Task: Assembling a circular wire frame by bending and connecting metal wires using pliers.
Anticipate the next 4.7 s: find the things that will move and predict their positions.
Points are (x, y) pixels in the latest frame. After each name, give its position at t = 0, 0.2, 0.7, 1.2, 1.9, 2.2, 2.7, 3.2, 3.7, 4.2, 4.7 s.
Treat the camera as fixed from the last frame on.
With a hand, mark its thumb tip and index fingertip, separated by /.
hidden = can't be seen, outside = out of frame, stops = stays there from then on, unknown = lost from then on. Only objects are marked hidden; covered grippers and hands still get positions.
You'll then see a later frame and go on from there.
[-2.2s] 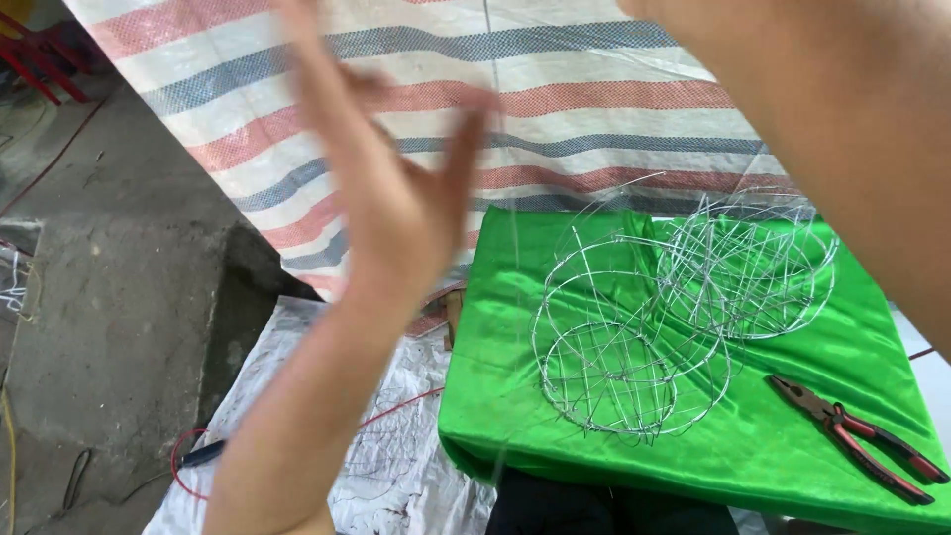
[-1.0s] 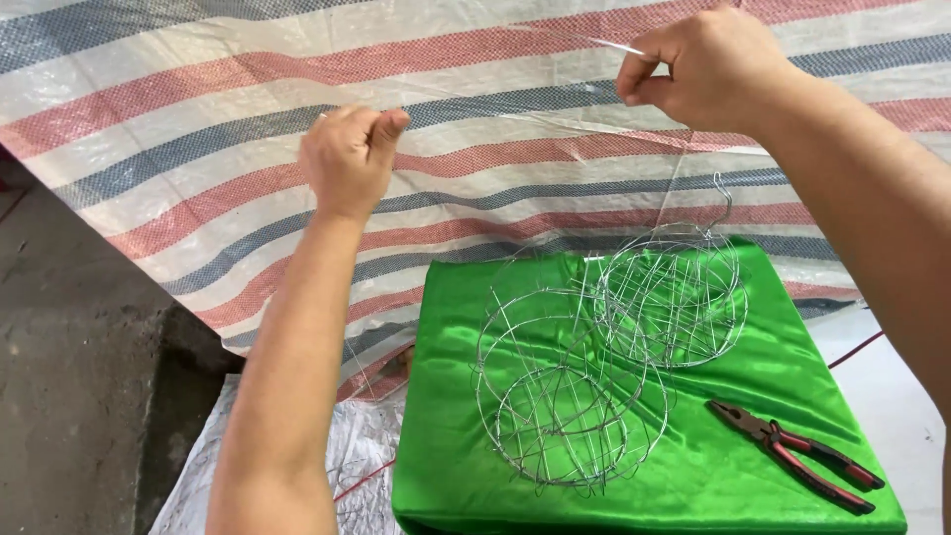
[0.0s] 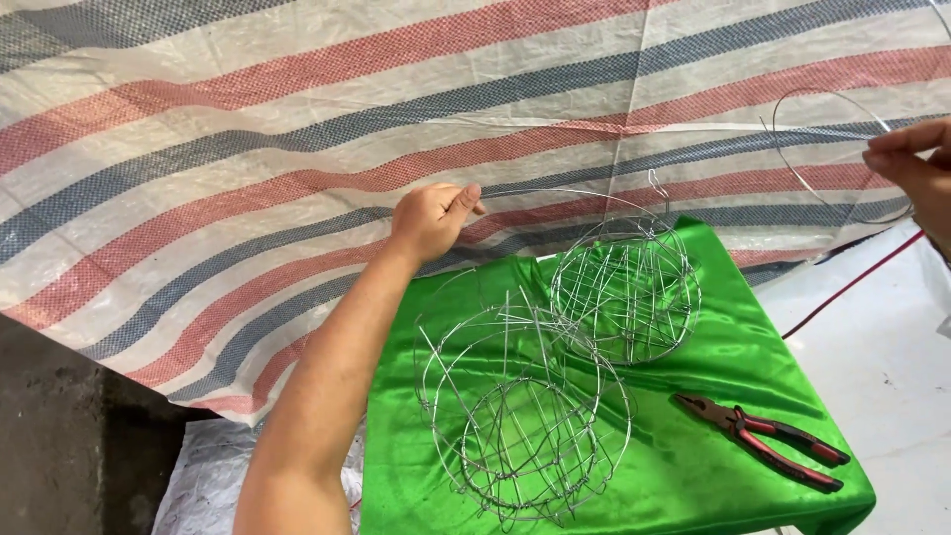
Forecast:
thin silver wire loop: (844, 155) (841, 181) (839, 218) (804, 300) (723, 486) (778, 483) (796, 449) (772, 442) (761, 460) (792, 471) (853, 468)
long curved silver wire: (498, 193) (509, 202) (498, 208) (513, 205) stops
left hand: (480, 187)/(483, 216) (505, 208)/(512, 209) (486, 216)/(488, 192) (356, 462)/(387, 443) (661, 515)/(679, 492) (646, 485)/(665, 474) (639, 473)/(653, 461) (613, 453)/(624, 447) (618, 460)/(633, 458) (650, 385)/(680, 457) (730, 364)/(755, 432)
right hand: (867, 151)/(873, 146) (863, 174)/(871, 172) (887, 217)/(900, 197) unknown

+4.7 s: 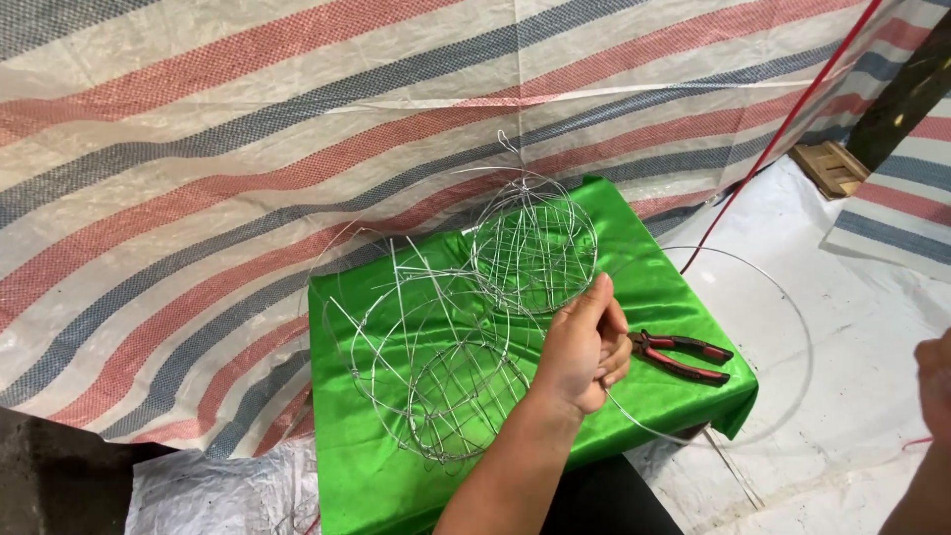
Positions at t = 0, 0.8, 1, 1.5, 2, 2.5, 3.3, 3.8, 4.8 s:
thin silver wire loop: (706, 345) (662, 358) (673, 368) (669, 379) (638, 400) (677, 405) (662, 418) (670, 402) (660, 447)
left hand: (597, 275)/(620, 325) (583, 311)/(598, 363) (594, 305)/(605, 355) (610, 320)/(619, 375) (621, 362)/(620, 419) (588, 359)/(593, 414) (628, 351)/(619, 401) (657, 389)/(665, 420) (622, 411)/(659, 390)
right hand: (945, 353)/(933, 325) (834, 274)/(820, 254) (787, 308)/(769, 284) (707, 337)/(703, 302) (686, 353)/(670, 353) (780, 218)/(772, 234) (710, 400)/(684, 384) (698, 358)/(679, 364) (705, 380)/(691, 395)

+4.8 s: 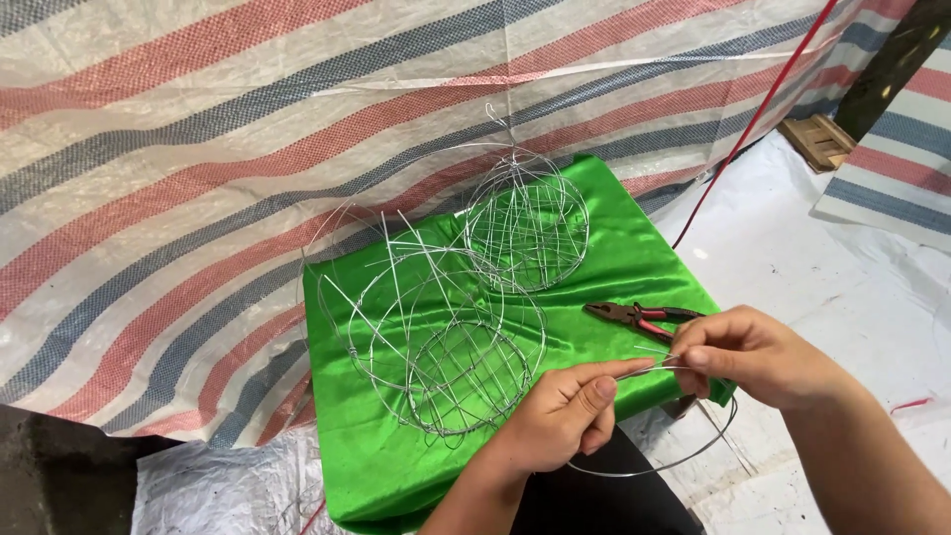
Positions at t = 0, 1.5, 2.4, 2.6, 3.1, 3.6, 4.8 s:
thin silver wire loop: (651, 416) (634, 428) (630, 424) (636, 427) (634, 426) (638, 436) (623, 424)
left hand: (613, 382)/(649, 360) (596, 361)/(590, 393) (594, 357)/(589, 388) (596, 365)/(591, 395) (596, 373)/(591, 401) (584, 363)/(585, 392) (585, 361)/(597, 384)
right hand: (694, 349)/(681, 364) (679, 382)/(653, 385) (667, 375)/(654, 375) (680, 364)/(660, 371) (667, 370)/(640, 366) (671, 365)/(642, 357) (663, 374)/(640, 373)

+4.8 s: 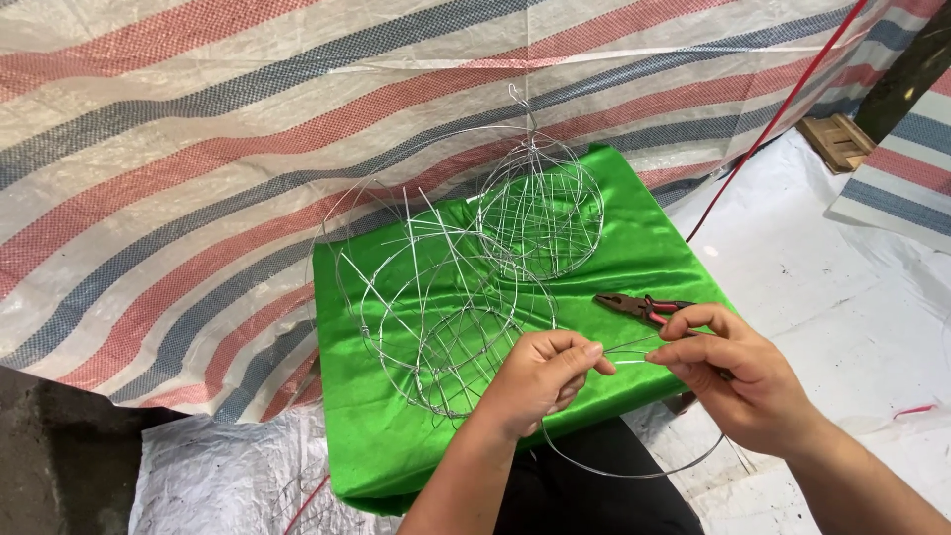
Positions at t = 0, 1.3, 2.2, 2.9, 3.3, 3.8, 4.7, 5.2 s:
thin silver wire loop: (635, 410) (642, 414) (635, 384) (639, 389) (638, 401) (642, 409) (635, 390) (640, 400)
left hand: (598, 347)/(609, 370) (606, 355)/(622, 363) (621, 370)/(625, 381) (605, 340)/(603, 345) (604, 338)/(594, 367) (602, 342)/(606, 363) (630, 359)/(631, 350) (633, 358)/(634, 357)
right hand: (676, 363)/(654, 361) (648, 347)/(658, 346) (656, 368)/(646, 346) (662, 340)/(656, 328) (649, 354)/(660, 332) (651, 342)/(642, 332) (666, 356)/(682, 378) (668, 359)/(669, 383)

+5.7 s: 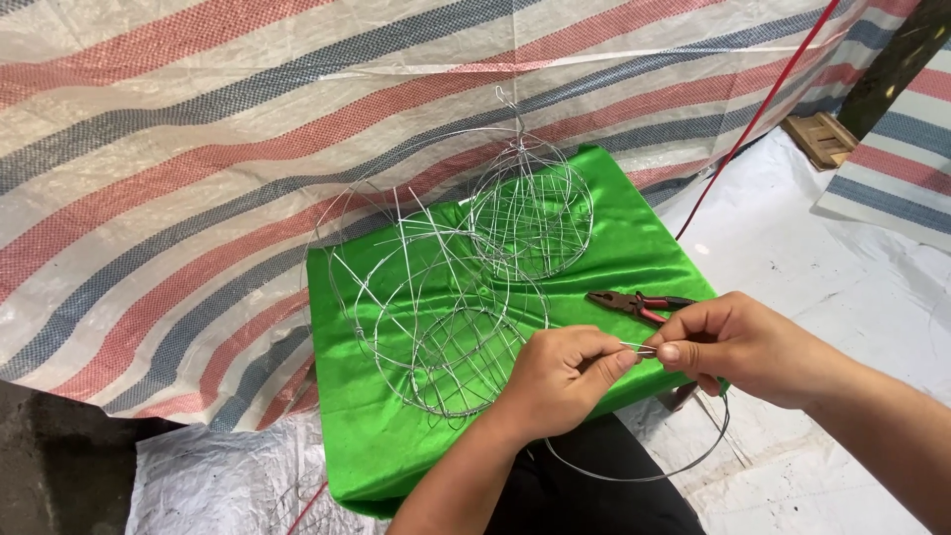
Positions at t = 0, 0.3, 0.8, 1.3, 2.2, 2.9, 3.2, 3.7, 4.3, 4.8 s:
thin silver wire loop: (636, 413) (641, 408) (646, 386) (641, 388) (637, 403) (647, 411) (646, 409) (635, 400) (630, 388) (635, 388)
left hand: (632, 355)/(625, 370) (633, 351)/(630, 361) (625, 346)/(640, 341) (624, 339)/(632, 336) (607, 344)/(622, 348) (609, 369)/(622, 378) (611, 369)/(625, 383) (609, 358)/(626, 369) (613, 360)/(611, 349) (603, 347)/(615, 338)
right hand: (659, 351)/(659, 369) (663, 343)/(656, 359) (676, 343)/(661, 337) (664, 334)/(653, 324) (650, 335)/(645, 332) (650, 350)/(631, 339) (643, 365)/(634, 358) (640, 357)/(642, 363) (644, 354)/(630, 343) (650, 345)/(645, 335)

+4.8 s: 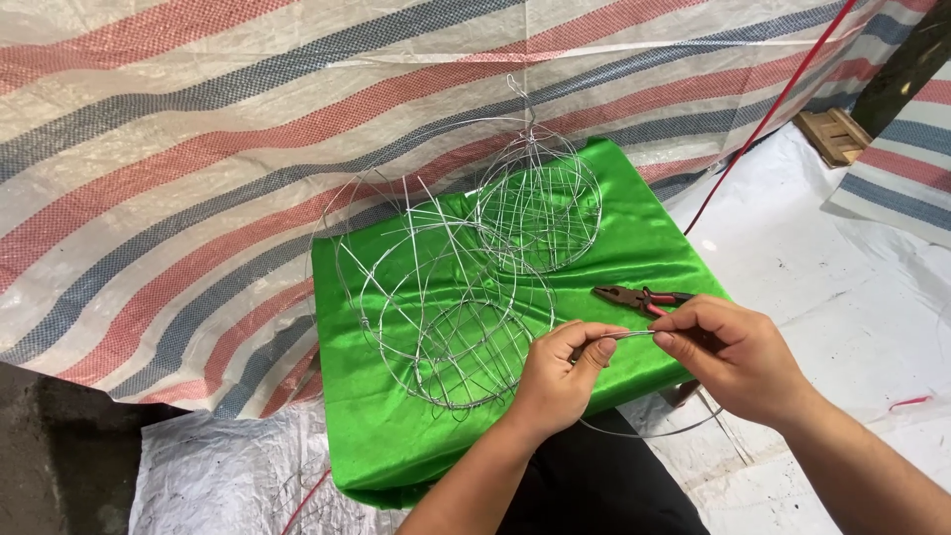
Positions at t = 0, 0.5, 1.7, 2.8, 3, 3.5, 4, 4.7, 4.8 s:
thin silver wire loop: (645, 383) (645, 386) (637, 391) (656, 420) (650, 409) (637, 364) (632, 359) (635, 372) (636, 371)
left hand: (613, 342)/(626, 333) (606, 338)/(621, 330) (604, 350)/(625, 354) (611, 381)/(621, 383) (612, 376)/(621, 380) (613, 338)/(611, 330) (609, 327)/(610, 335) (585, 319)/(594, 317) (586, 326)/(596, 326)
right hand: (660, 341)/(656, 330) (659, 336)/(657, 327) (644, 333)/(648, 335) (631, 367)/(640, 358) (634, 363)/(645, 358) (634, 336)/(640, 337) (635, 333)/(639, 331) (683, 342)/(674, 315) (684, 338)/(676, 314)

